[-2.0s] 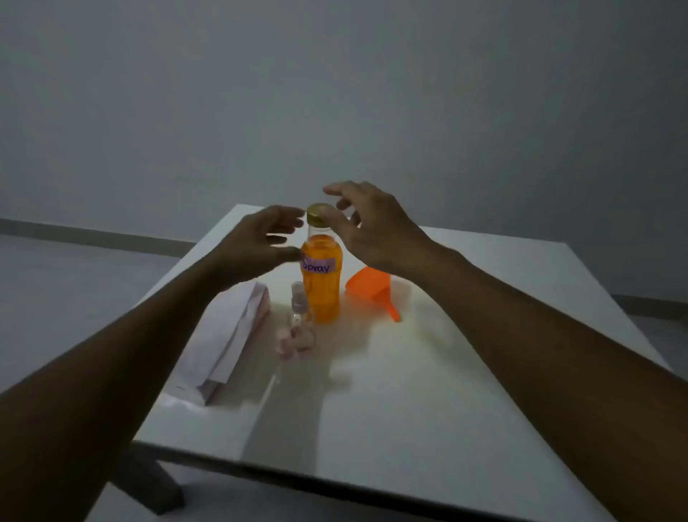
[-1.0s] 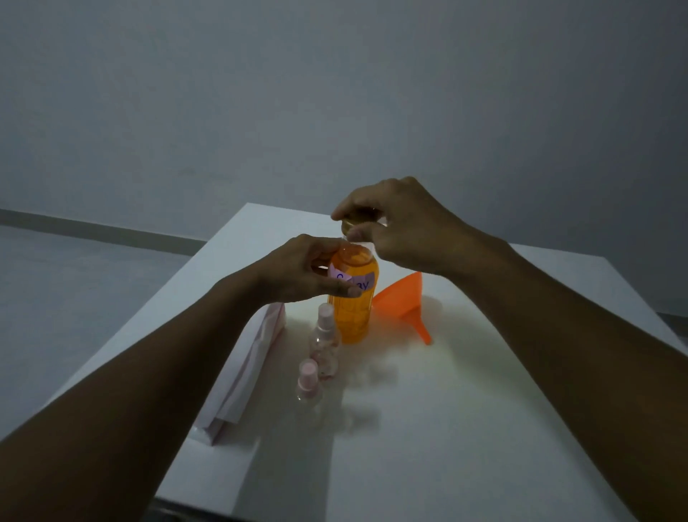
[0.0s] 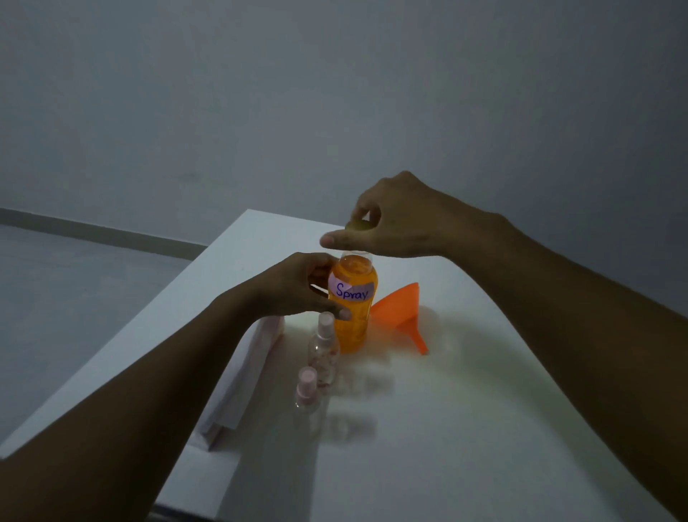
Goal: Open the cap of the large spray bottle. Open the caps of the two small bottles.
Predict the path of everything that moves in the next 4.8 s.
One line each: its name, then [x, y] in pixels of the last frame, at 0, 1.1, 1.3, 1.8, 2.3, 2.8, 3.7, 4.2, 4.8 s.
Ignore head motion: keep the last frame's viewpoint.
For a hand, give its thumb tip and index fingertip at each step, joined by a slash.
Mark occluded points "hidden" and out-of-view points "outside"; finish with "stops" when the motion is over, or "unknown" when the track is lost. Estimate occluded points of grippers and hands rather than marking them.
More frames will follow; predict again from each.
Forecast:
gold metal screw cap: [359, 227] [393, 362] stops
small clear bottle with red print: [324, 361] [323, 359] [319, 353] [467, 366] [494, 418] [507, 431] [492, 430] [507, 436] [640, 435]
pale pink spray cap with tube: [326, 326] [325, 327] [318, 311] [510, 338] [553, 426] [551, 429] [561, 432] [592, 438] outside
left hand: [350, 309]/[353, 272] [316, 358]/[332, 332] [329, 349]/[330, 326] [510, 394]/[478, 349] [538, 457]/[511, 395] [542, 449]/[520, 439] [527, 461]/[519, 413] [543, 473]/[526, 422] [682, 470]/[651, 419]
right hand: [328, 237]/[354, 224] [395, 373]/[403, 360] [451, 409]/[447, 383] [534, 454]/[521, 410] [566, 426]/[550, 401] [540, 441]/[533, 419] [548, 442]/[542, 404] [576, 450]/[568, 419] outside

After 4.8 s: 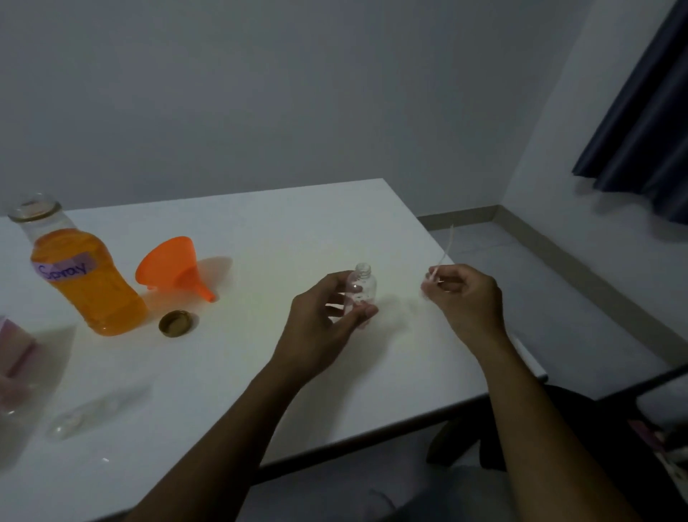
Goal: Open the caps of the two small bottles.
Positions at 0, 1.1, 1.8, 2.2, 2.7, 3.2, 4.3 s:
small clear bottle with red print: [360, 293] [400, 287] stops
small plain clear bottle: [48, 420] [48, 420] [84, 390] [223, 351] [245, 342] [241, 360] [237, 343]
pink spray cap with tube: [10, 394] [10, 394] [63, 361] [263, 334] [278, 327] [274, 344] [279, 329]
left hand: [372, 306]/[359, 278] [277, 377]/[274, 352] [102, 371]/[78, 363] [245, 362]/[240, 324] [250, 344]/[259, 326] [238, 359]/[256, 353] [254, 358]/[249, 322]
right hand: [428, 280]/[430, 272] [371, 354]/[356, 337] [268, 396]/[266, 347] [244, 346]/[259, 314] [263, 325]/[265, 322] [263, 354]/[256, 340] [263, 325]/[269, 311]

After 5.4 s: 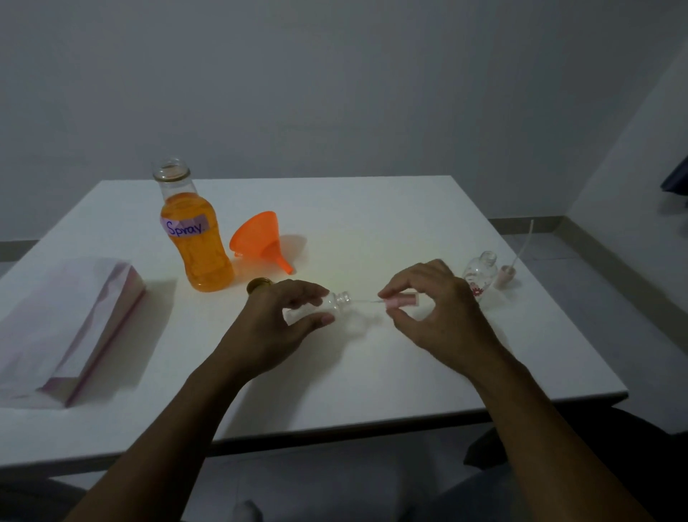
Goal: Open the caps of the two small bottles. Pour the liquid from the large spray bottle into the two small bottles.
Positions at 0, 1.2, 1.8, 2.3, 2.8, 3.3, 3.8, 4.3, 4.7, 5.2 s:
large glass bottle labeled Spray: [192, 231] [192, 231] [192, 231] [193, 229] [197, 222] [259, 252] [273, 259] [293, 225] [298, 211] [299, 212]
orange plastic funnel: [258, 239] [258, 239] [258, 239] [254, 234] [298, 184] [403, 224] [392, 234] [381, 243] stops
small plain clear bottle: [321, 306] [374, 306] stops
pink spray cap with tube: [400, 300] [401, 278] [401, 278] [401, 278] [401, 278] [401, 278] hidden hidden hidden hidden
left hand: [332, 315]/[328, 290] [366, 323]/[350, 283] [192, 239]/[133, 223] [212, 232]/[171, 215] [214, 229]/[177, 206] [277, 273]/[243, 230] [289, 276]/[263, 227] [293, 263]/[287, 192] [283, 248]/[297, 172] [276, 243]/[296, 170]
right hand: [390, 307]/[386, 297] [412, 305]/[418, 271] [292, 303]/[284, 287] [227, 246]/[261, 202] [271, 203]/[331, 140] [386, 245]/[427, 190] [377, 264]/[411, 201] [368, 281]/[402, 208] stops

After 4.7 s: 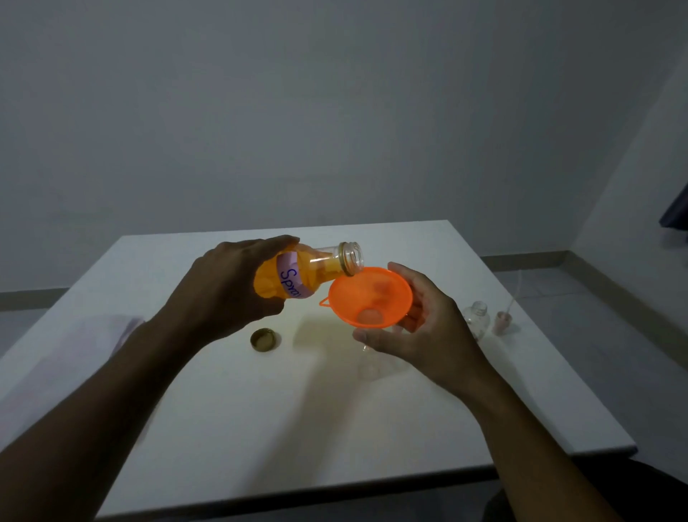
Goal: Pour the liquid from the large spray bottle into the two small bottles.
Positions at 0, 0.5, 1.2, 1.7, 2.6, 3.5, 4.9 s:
orange plastic funnel: [370, 299] [371, 299] [370, 298] [371, 298] [370, 298] [372, 297] [380, 285]
right hand: [360, 335]/[388, 264] [360, 335]/[389, 265] [361, 332]/[388, 263] [364, 332]/[389, 262] [363, 333]/[389, 263] [364, 330]/[390, 262] [373, 311]/[401, 246]

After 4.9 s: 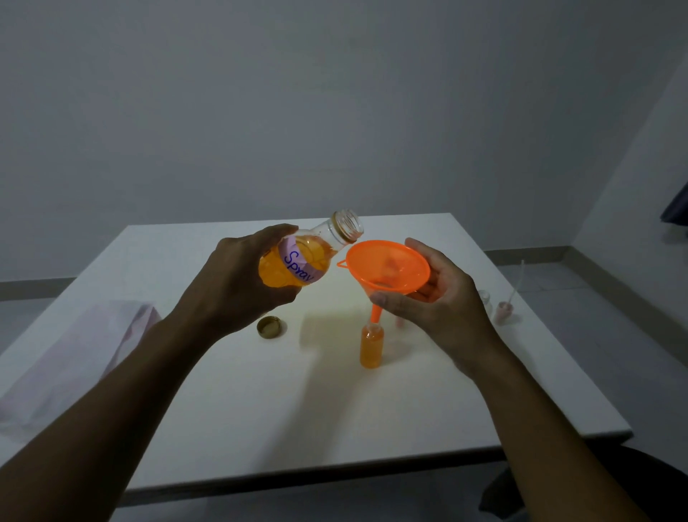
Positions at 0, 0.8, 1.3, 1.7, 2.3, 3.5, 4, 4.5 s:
large glass bottle labeled Spray: [301, 258] [405, 234] [419, 228] [428, 225] [432, 225] stops
orange plastic funnel: [387, 272] [528, 243] [507, 254] stops
left hand: [297, 292]/[293, 230] [396, 267]/[399, 203] [402, 259]/[416, 196] [402, 246]/[428, 188] [405, 242]/[435, 187] stops
right hand: [381, 296]/[407, 235] [519, 255]/[550, 222] [493, 274]/[532, 230] [491, 280]/[528, 232] [498, 278]/[530, 230] [500, 279]/[527, 229] [499, 279]/[527, 229] [494, 278]/[528, 229]

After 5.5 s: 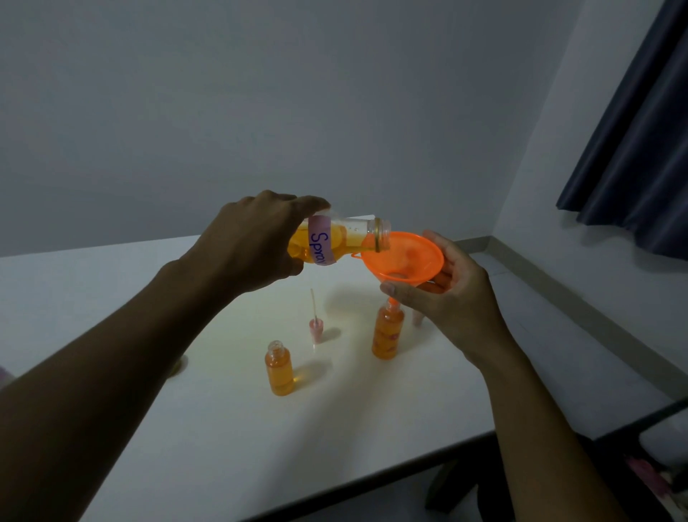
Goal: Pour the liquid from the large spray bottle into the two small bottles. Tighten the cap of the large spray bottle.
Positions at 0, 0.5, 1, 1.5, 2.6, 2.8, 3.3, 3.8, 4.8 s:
large glass bottle labeled Spray: [326, 239] [322, 239] [279, 245] [82, 276] [73, 316] stops
gold metal screw cap: [175, 367] [175, 367] [175, 367] [175, 367] [175, 367] [175, 367] [174, 363] [71, 240] [41, 251]
orange plastic funnel: [402, 260] [404, 259] [414, 243] [189, 249] [164, 303] [163, 298] [179, 295] stops
left hand: [300, 261]/[322, 198] [305, 274]/[314, 206] [278, 277]/[266, 209] [104, 282]/[54, 250] [93, 325]/[40, 289] [94, 341]/[52, 308] [91, 343]/[66, 320] [98, 346]/[77, 324] [104, 347]/[87, 322]
right hand: [391, 285]/[424, 229] [393, 285]/[429, 228] [396, 270]/[439, 208] [157, 262]/[222, 211] [126, 323]/[183, 259] [140, 294]/[188, 257] [136, 378]/[159, 347] [21, 252]/[63, 235] [14, 261]/outside

